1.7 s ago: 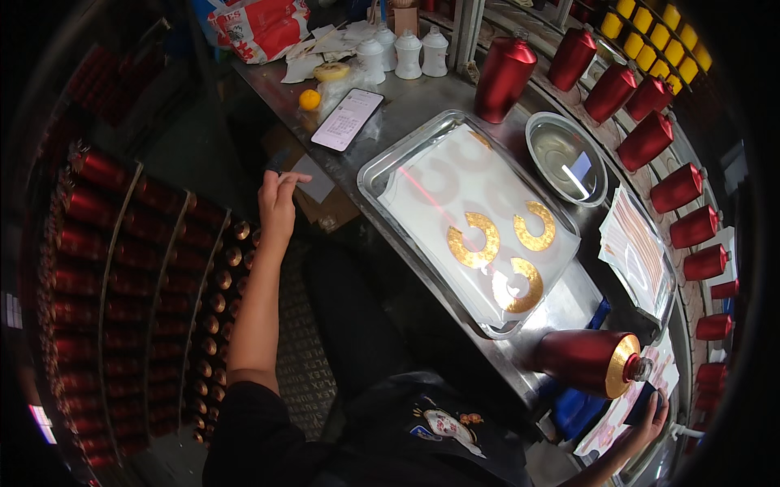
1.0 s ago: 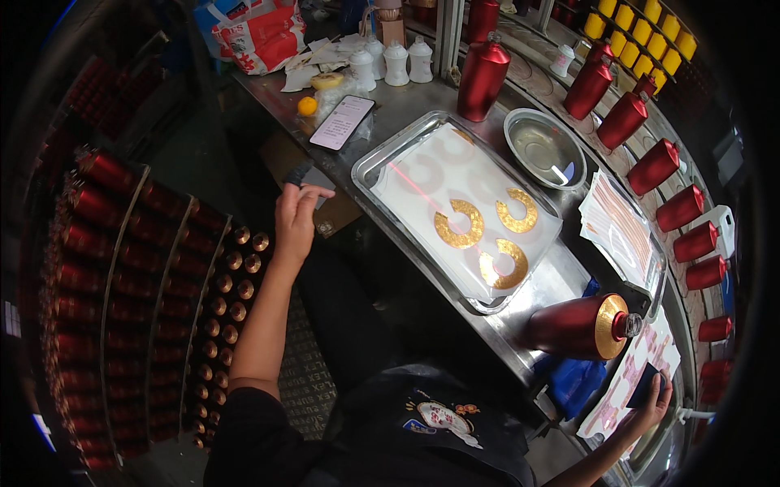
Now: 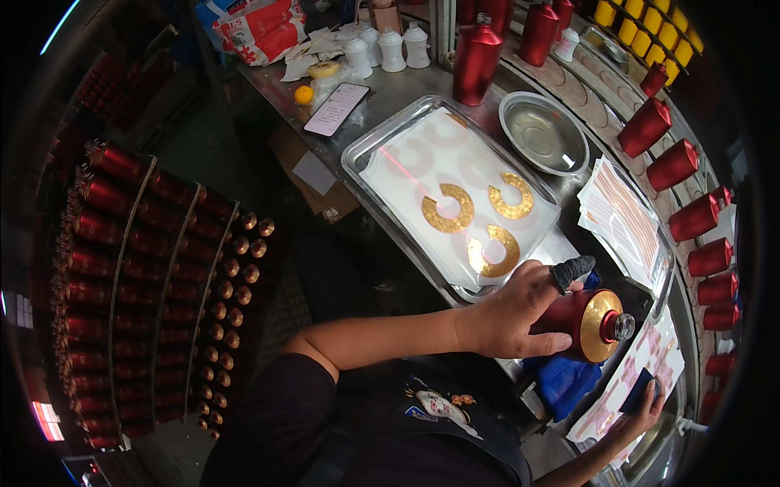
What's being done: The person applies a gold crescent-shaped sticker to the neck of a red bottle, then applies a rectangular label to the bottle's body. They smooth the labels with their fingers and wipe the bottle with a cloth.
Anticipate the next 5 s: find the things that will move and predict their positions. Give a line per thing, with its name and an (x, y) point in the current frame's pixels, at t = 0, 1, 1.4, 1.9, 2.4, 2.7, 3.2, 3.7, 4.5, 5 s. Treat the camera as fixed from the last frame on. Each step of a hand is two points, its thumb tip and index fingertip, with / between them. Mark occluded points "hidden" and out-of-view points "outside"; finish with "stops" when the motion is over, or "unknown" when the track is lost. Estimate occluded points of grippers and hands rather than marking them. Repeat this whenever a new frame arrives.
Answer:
dark blue scraper card: (637, 392) (639, 395) (635, 385) (633, 352) (634, 353) (635, 357) (624, 360) (612, 362) (602, 363) (611, 362)
left hand: (557, 347)/(577, 277) (572, 364)/(601, 294) (561, 371)/(594, 312) (563, 371)/(585, 341) (575, 371)/(581, 353) (564, 356)/(594, 304) (574, 358)/(609, 299) (575, 360)/(607, 299) (580, 358)/(610, 303) (581, 361)/(610, 302)
right hand: (653, 386)/(655, 377) (655, 387)/(658, 379) (655, 374)/(655, 362) (648, 342)/(652, 327) (640, 352)/(653, 337) (630, 359)/(646, 348) (615, 369)/(630, 362) (603, 373)/(617, 368) (600, 376)/(612, 367) (607, 374)/(622, 365)

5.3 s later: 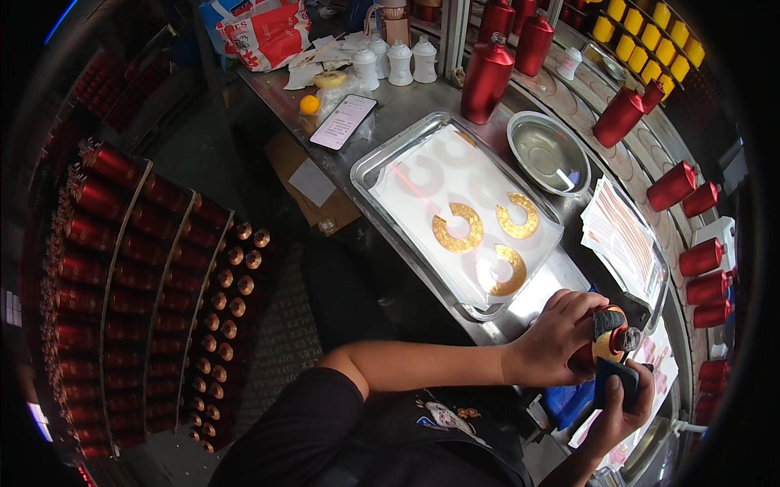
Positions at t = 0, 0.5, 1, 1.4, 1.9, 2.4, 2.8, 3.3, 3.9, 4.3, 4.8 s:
red bottle with gold collar: (594, 343) (589, 341) (580, 335) (584, 340) (583, 338) (579, 334) (552, 325) (553, 314) (554, 316) (569, 327) (584, 337)
dark blue scraper card: (613, 384) (629, 368) (631, 357) (630, 364) (639, 346) (642, 338) (619, 389) (603, 397) (581, 405) stops
left hand: (586, 372)/(615, 316) (582, 371)/(616, 318) (569, 373)/(616, 317) (579, 372)/(615, 317) (570, 376)/(616, 318) (566, 374)/(610, 311) (562, 371)/(600, 305) (567, 365)/(593, 312) (564, 372)/(593, 301) (578, 373)/(590, 296) (588, 367)/(598, 310)
right hand: (616, 381)/(629, 368) (639, 354)/(642, 343) (639, 344)/(645, 333) (638, 351)/(644, 338) (646, 333)/(649, 323) (652, 325)/(652, 313) (640, 347)/(636, 337) (561, 390)/(582, 368) (567, 385)/(601, 363) (570, 385)/(600, 365) (561, 378)/(583, 353)

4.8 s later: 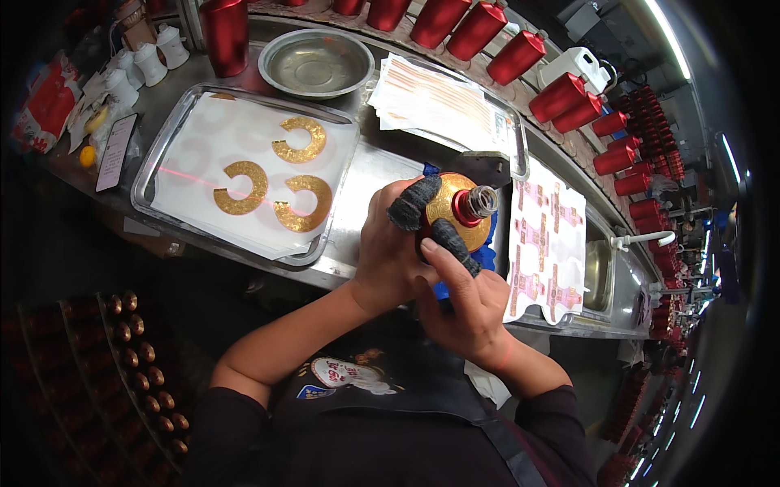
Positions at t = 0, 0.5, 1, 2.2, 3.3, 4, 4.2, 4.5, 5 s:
red bottle with gold collar: (451, 217) (446, 218) (446, 189) (484, 249) stops
dark blue scraper card: (478, 300) (484, 299) (476, 332) hidden (537, 298) (533, 303) (532, 302) (532, 304) (531, 314)
left hand: (460, 249)/(431, 189) (457, 259)/(435, 184) (469, 221)/(417, 124) (509, 231)/(455, 180) (94, 190)/(111, 186) (94, 187)/(106, 189) (98, 185)/(107, 189) (122, 183)/(93, 192) (116, 182)/(85, 192)
right hand: (429, 279)/(430, 246) (464, 284)/(475, 255) (470, 291)/(495, 252) (474, 308)/(500, 256) (549, 267)/(556, 238) (546, 275)/(553, 244) (543, 274)/(549, 245) (544, 274)/(551, 245) (543, 283)/(552, 252)

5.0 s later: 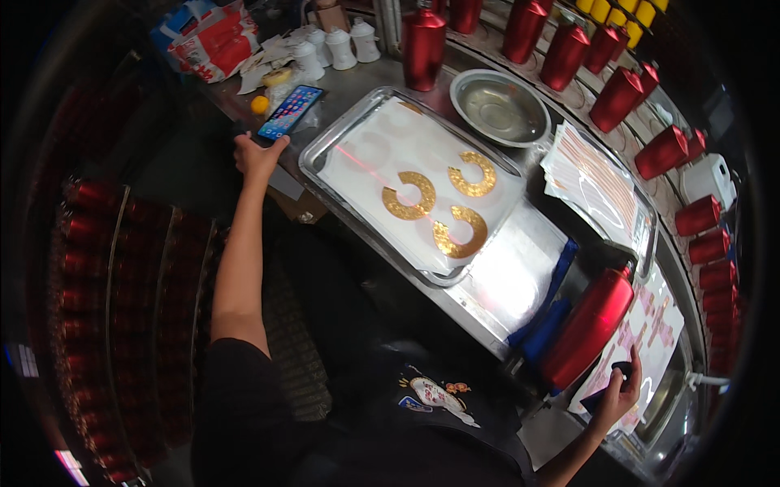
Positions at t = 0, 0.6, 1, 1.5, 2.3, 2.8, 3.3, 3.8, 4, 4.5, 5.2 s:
red bottle with gold collar: (589, 329) (589, 329) (583, 327) (579, 326) (589, 307) stops
dark blue scraper card: (596, 399) hidden hidden hidden (643, 404) (602, 412) (564, 416) (564, 429) stops
thin gold strip decal: hidden hidden hidden hidden (663, 331) (558, 362) (556, 357) (561, 364) stops
left hand: (283, 138)/(247, 134) (540, 257)/(536, 230) (545, 156)/(530, 142) (539, 139)/(520, 113) (668, 319)/(674, 293) (543, 348)/(546, 322) (540, 351)/(561, 295) (552, 348)/(550, 284) stops
right hand: (618, 374)/(637, 348) (586, 371)/(608, 343) (558, 373)/(597, 334) (555, 375)/(593, 334) (650, 357)/(648, 352) (570, 378)/(571, 381) (575, 371)/(575, 375) (579, 381)/(579, 386) stops

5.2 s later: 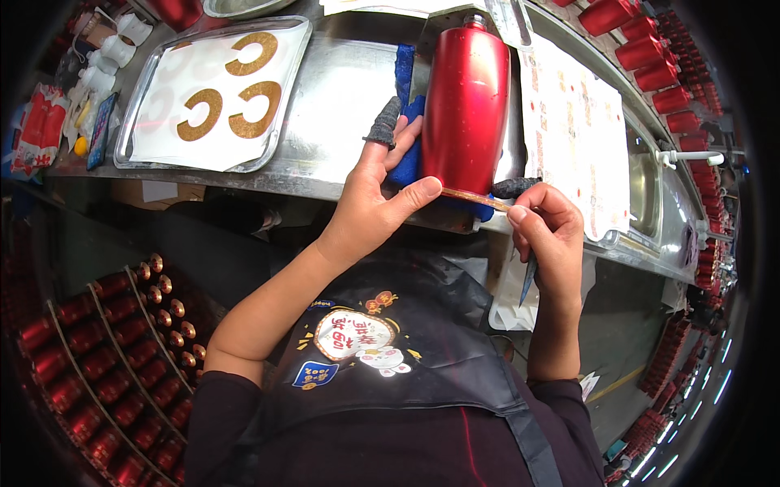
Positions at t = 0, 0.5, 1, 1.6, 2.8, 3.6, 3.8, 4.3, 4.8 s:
dark blue scraper card: (528, 278) (528, 276) (524, 269) (519, 273) (519, 270) (517, 272) (514, 269) (510, 267) (517, 272)
thin gold strip decal: (472, 197) (472, 196) (464, 195) (467, 194) (463, 193) (451, 194) stops
left hand: (436, 182)/(402, 114) (439, 184)/(405, 119) (422, 225)/(410, 186) (431, 224)/(419, 202) (418, 215)/(433, 189) (409, 221)/(407, 178) (409, 221)/(411, 186) (437, 207)/(470, 183) (408, 225)/(411, 185)
right hand: (512, 207)/(517, 218) (512, 207)/(518, 215) (508, 205)/(512, 213) (499, 200)/(505, 209) (496, 202)/(498, 206) (491, 207)/(494, 213) (493, 207)/(496, 213) (486, 200)/(487, 204) (494, 211)/(499, 217)

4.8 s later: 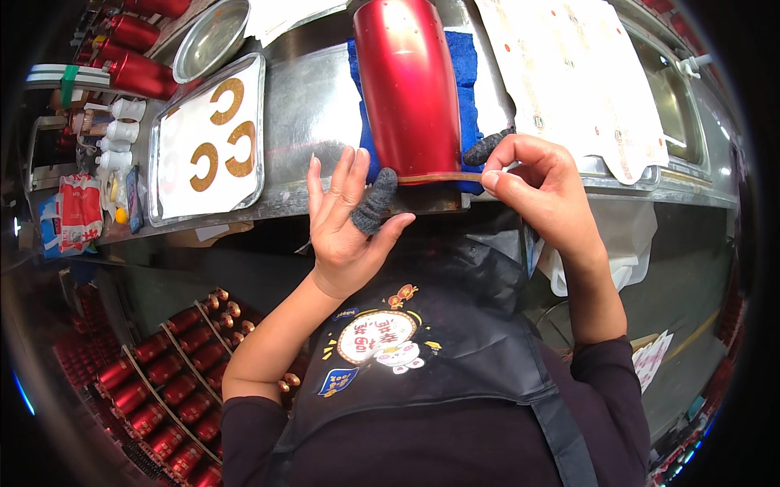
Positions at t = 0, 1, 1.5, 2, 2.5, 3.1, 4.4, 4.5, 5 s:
dark blue scraper card: (526, 246) (519, 243) (522, 244) (516, 245) (521, 246) (509, 244) (497, 244) (490, 251) (441, 255)
thin gold strip decal: (438, 178) (425, 179) (438, 178) (435, 175) (433, 178) (429, 177) (420, 180) (415, 181) (427, 177)
left hand: (406, 217)/(390, 178) (403, 210)/(378, 161) (400, 211)/(401, 182) (416, 181)/(420, 138) (395, 211)/(389, 183) (423, 182)/(414, 129) (418, 186)/(397, 127) (407, 198)/(378, 144) (403, 223)/(387, 183)
right hand: (484, 182)/(493, 186) (473, 181)/(479, 185) (481, 175)/(488, 181) (470, 177)/(474, 180) (479, 176)/(486, 181) (463, 177)/(469, 180) (461, 176)/(465, 178) (462, 180)/(464, 174) (410, 178)/(460, 137)

